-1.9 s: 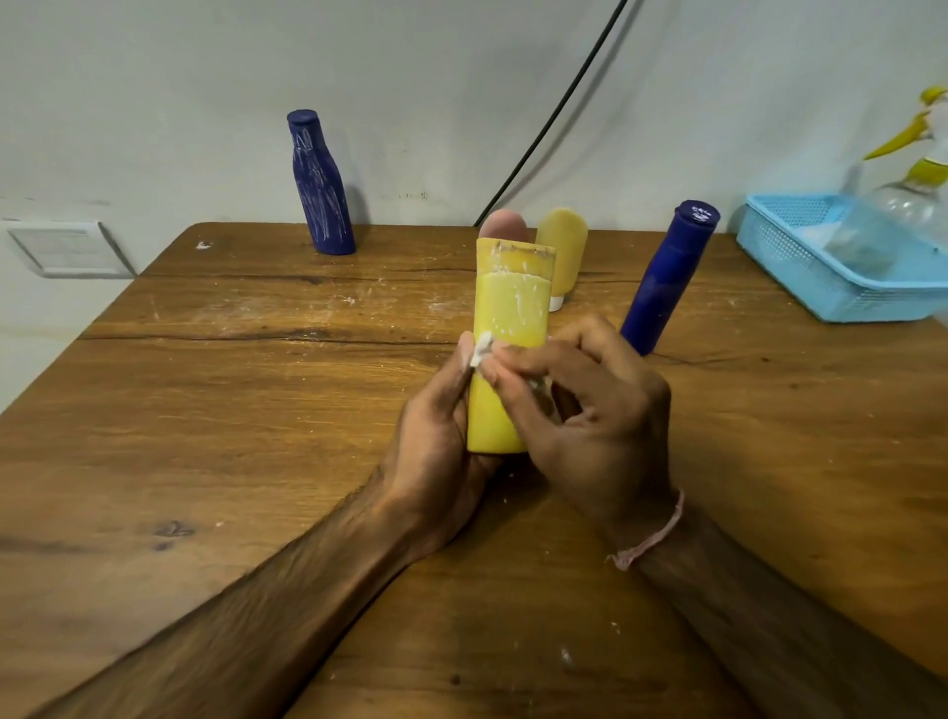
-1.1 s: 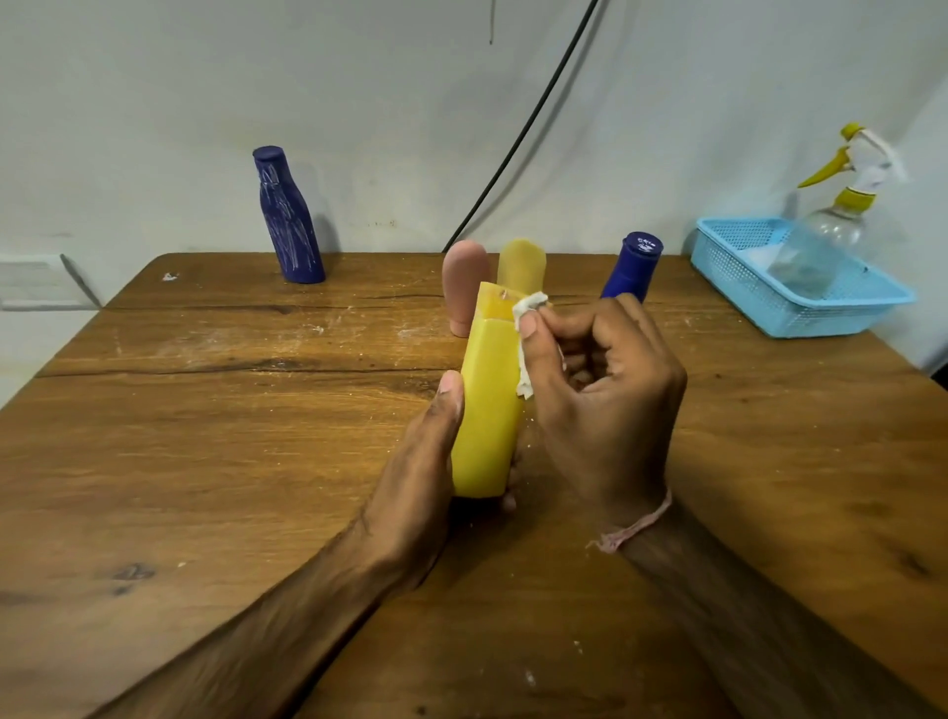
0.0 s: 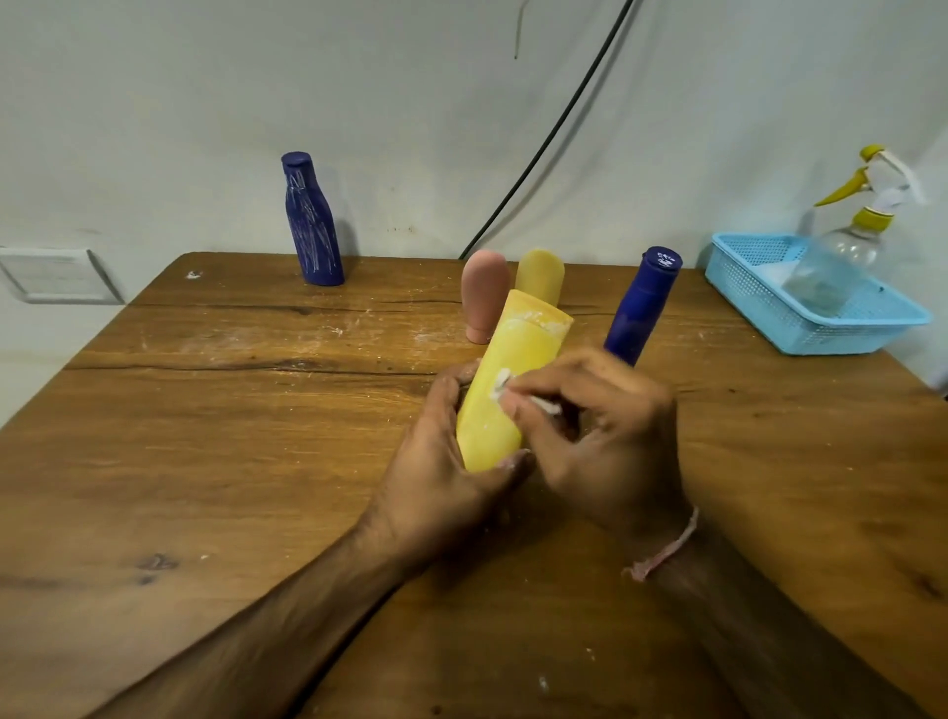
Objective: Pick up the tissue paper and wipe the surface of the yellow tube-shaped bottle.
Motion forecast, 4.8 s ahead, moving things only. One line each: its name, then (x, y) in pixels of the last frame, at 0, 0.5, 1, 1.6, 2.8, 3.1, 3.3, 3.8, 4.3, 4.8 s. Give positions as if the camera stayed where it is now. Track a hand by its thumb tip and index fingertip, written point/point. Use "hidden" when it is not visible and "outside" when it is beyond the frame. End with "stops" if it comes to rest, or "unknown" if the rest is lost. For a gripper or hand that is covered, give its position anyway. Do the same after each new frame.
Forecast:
tall yellow tube-shaped bottle: (508, 383) (514, 388) (529, 399) (495, 381) (485, 383) (496, 382) (500, 381) (491, 380) (434, 337) (431, 268)
crumpled white tissue paper: (507, 385) (542, 326) (554, 309) (453, 421) (502, 347) (522, 342) (523, 337) (522, 338) (522, 396) (519, 402)
left hand: (535, 457)/(498, 371) (536, 461)/(500, 362) (548, 474)/(517, 373) (408, 348)/(505, 357) (488, 414)/(509, 351) (487, 414)/(505, 365) (487, 413)/(502, 361) (477, 412)/(492, 355) (453, 352)/(426, 300) (445, 294)/(414, 264)
right hand: (515, 387)/(523, 372) (553, 337)/(567, 335) (556, 320)/(566, 298) (472, 429)/(476, 407) (535, 345)/(532, 329) (539, 339)/(534, 323) (553, 331)/(550, 314) (549, 338)/(546, 321) (529, 385)/(527, 373) (527, 388)/(525, 375)

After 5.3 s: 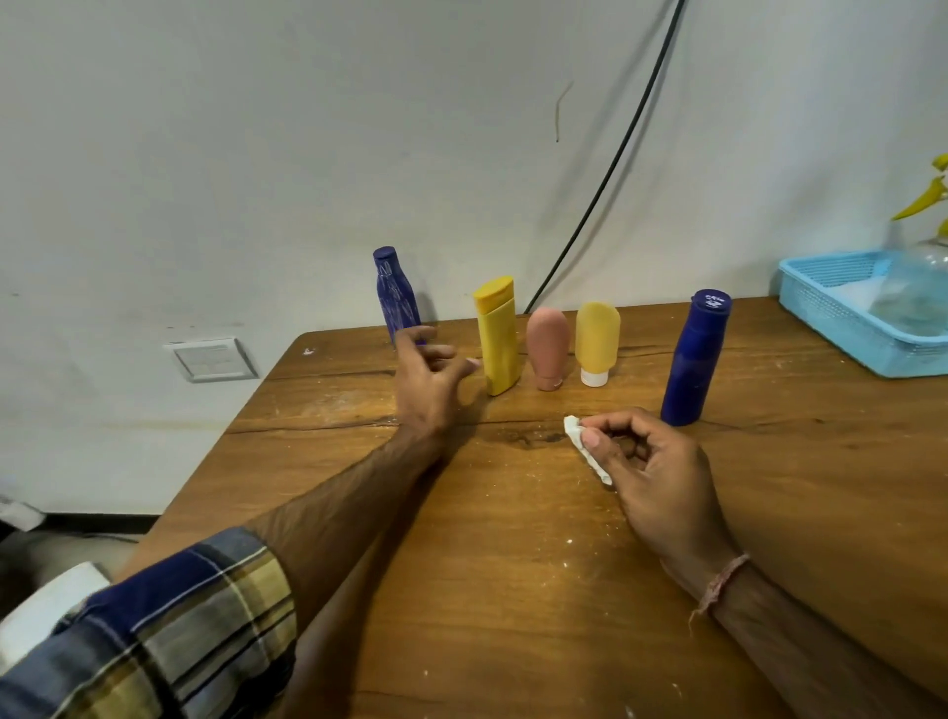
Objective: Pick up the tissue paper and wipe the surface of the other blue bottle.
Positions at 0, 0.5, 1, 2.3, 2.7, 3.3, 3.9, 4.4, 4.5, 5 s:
dark blue plastic bottle: (397, 299) (396, 296) (393, 359) (545, 417) (562, 415) (568, 413) (574, 437) (577, 436) (576, 439) (565, 426)
crumpled white tissue paper: (584, 446) (577, 450) (576, 452) (535, 464) (534, 442) (523, 467) (589, 407) (615, 380) (637, 375) (548, 448)
left hand: (470, 358)/(426, 334) (428, 323)/(380, 317) (424, 395)/(421, 401) (521, 407)/(575, 415) (532, 408)/(584, 426) (537, 415)/(592, 435) (552, 421)/(588, 460) (543, 421)/(584, 445) (539, 422)/(584, 443) (532, 419)/(593, 438)
right hand: (588, 434)/(584, 421) (580, 440)/(577, 428) (575, 441)/(573, 426) (549, 471)/(553, 460) (552, 454)/(557, 447) (542, 469)/(544, 459) (607, 407)/(612, 395) (638, 383)/(646, 360) (646, 379)/(653, 356) (578, 438)/(575, 421)

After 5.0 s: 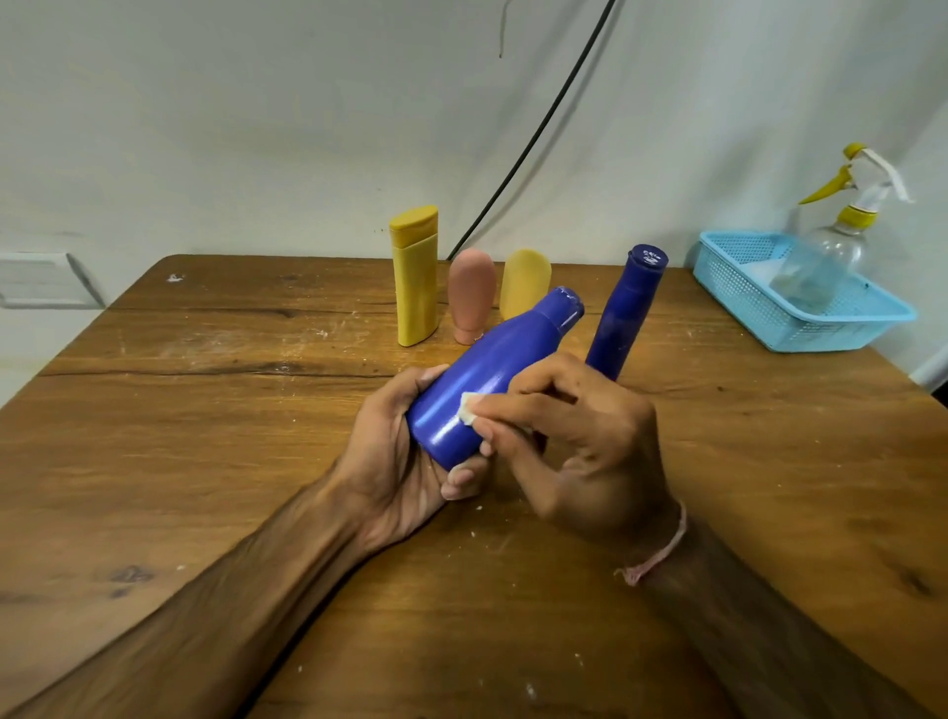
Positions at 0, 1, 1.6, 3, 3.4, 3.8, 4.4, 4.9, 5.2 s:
dark blue plastic bottle: (492, 381) (500, 386) (522, 372) (496, 369) (483, 358) (496, 363) (509, 356) (510, 382) (501, 379)
crumpled white tissue paper: (468, 406) (581, 316) (530, 365) (461, 412) (484, 382) (480, 387) (449, 409) (525, 363) (552, 356)
left hand: (452, 372)/(517, 396) (464, 368)/(522, 388) (535, 445)/(511, 363) (437, 356)/(473, 350) (446, 357)/(474, 341) (456, 365)/(489, 346) (465, 372)/(495, 345) (466, 377)/(498, 356) (460, 367)/(490, 353)
right hand: (502, 396)/(501, 377) (588, 326)/(599, 311) (567, 351)/(570, 334) (482, 417)/(484, 401) (500, 386)/(505, 370) (498, 391)/(505, 381) (482, 401)/(486, 385) (528, 368)/(537, 355) (552, 359)/(562, 347)

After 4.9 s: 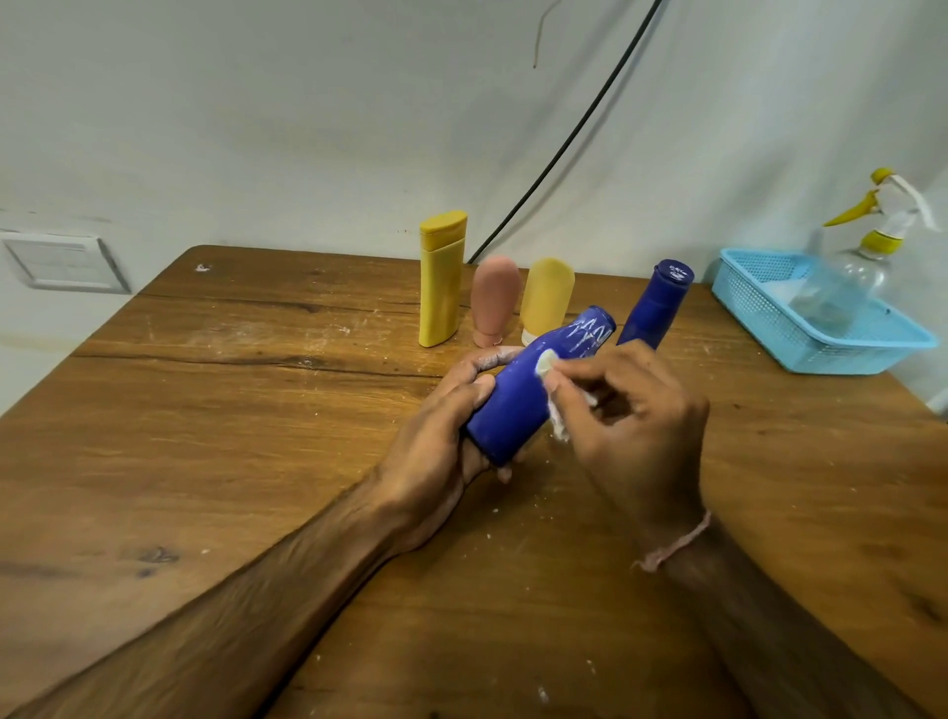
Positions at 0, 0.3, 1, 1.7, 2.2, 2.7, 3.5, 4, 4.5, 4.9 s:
dark blue plastic bottle: (532, 388) (522, 385) (532, 390) (537, 386) (539, 386) (547, 382) (536, 355) (548, 378) (530, 369) (514, 371)
crumpled white tissue paper: (548, 371) (575, 365) (616, 349) (611, 346) (577, 367) (582, 363) (460, 426) (614, 320) (483, 425) (525, 341)
left hand: (489, 381)/(521, 362) (483, 371)/(512, 359) (498, 374)/(525, 359) (502, 380)/(529, 354) (512, 388)/(537, 358) (515, 395)/(530, 342) (442, 342)/(522, 345) (554, 447)/(544, 354) (533, 440)/(500, 346) (528, 448)/(488, 341)
right hand: (551, 376)/(561, 364) (575, 368)/(585, 356) (624, 343)/(637, 334) (611, 350)/(622, 327) (594, 356)/(600, 327) (587, 355)/(591, 330) (485, 425)/(473, 396) (635, 326)/(645, 299) (514, 413)/(511, 393) (544, 348)/(555, 320)

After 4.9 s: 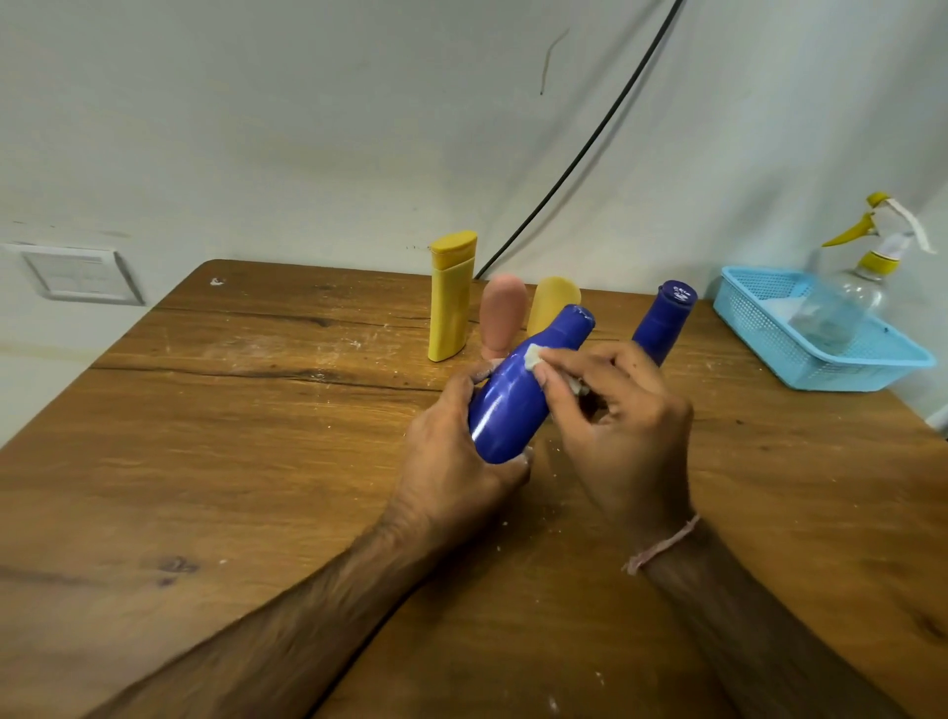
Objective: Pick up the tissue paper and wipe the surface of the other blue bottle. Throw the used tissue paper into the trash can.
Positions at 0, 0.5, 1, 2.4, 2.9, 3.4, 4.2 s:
dark blue plastic bottle: (523, 387) (511, 363) (507, 368) (502, 372) (494, 384) (454, 393) (461, 403)
crumpled white tissue paper: (535, 359) (472, 446) (549, 439) (517, 362) (557, 445) (654, 504) (634, 567)
left hand: (536, 462)/(498, 358) (525, 477)/(484, 333) (523, 419)/(514, 375) (514, 427)/(510, 363) (514, 436)/(486, 378) (474, 446)/(445, 389) (604, 649)/(580, 565)
right hand: (553, 366)/(564, 338) (497, 446)/(482, 423) (570, 418)/(557, 402) (525, 372)/(535, 364) (556, 439)/(561, 423) (624, 502)/(646, 481) (630, 600)/(617, 540)

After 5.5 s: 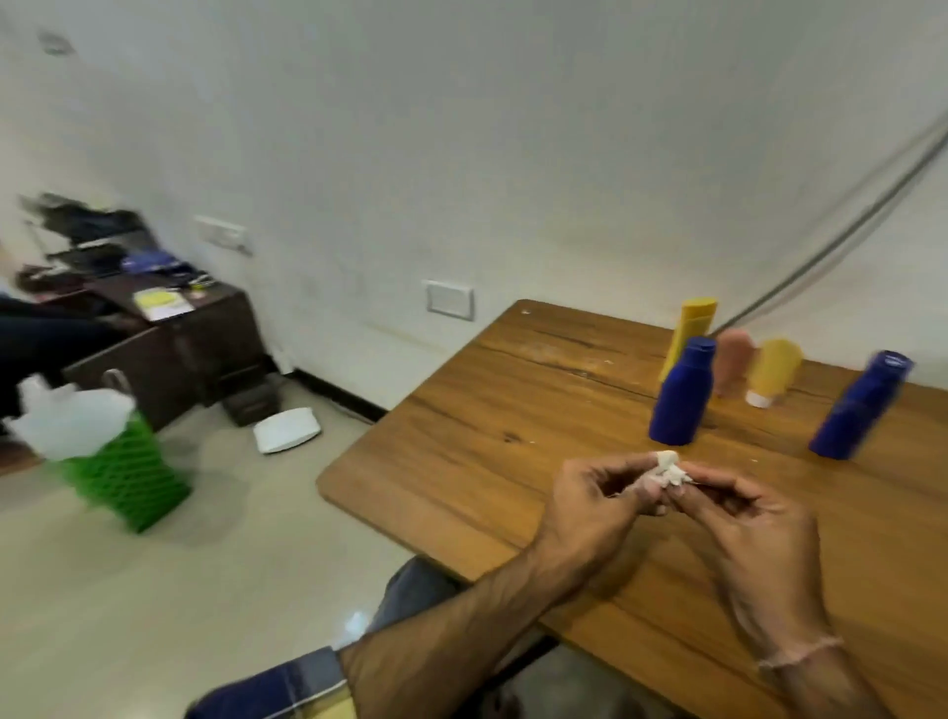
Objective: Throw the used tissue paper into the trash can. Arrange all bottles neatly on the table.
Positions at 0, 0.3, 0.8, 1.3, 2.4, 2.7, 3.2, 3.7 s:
crumpled white tissue paper: (668, 471) (541, 441) (523, 426) (362, 389) hidden hidden hidden hidden
left hand: (650, 483)/(657, 457) (529, 447)/(525, 431) unknown
right hand: (668, 496)/(673, 471) (543, 464)/(543, 436) (528, 442)/(534, 425) (397, 415)/(391, 395) (427, 402)/(424, 402) (489, 413)/(483, 413) (702, 431)/(697, 433) (698, 409)/(709, 392)

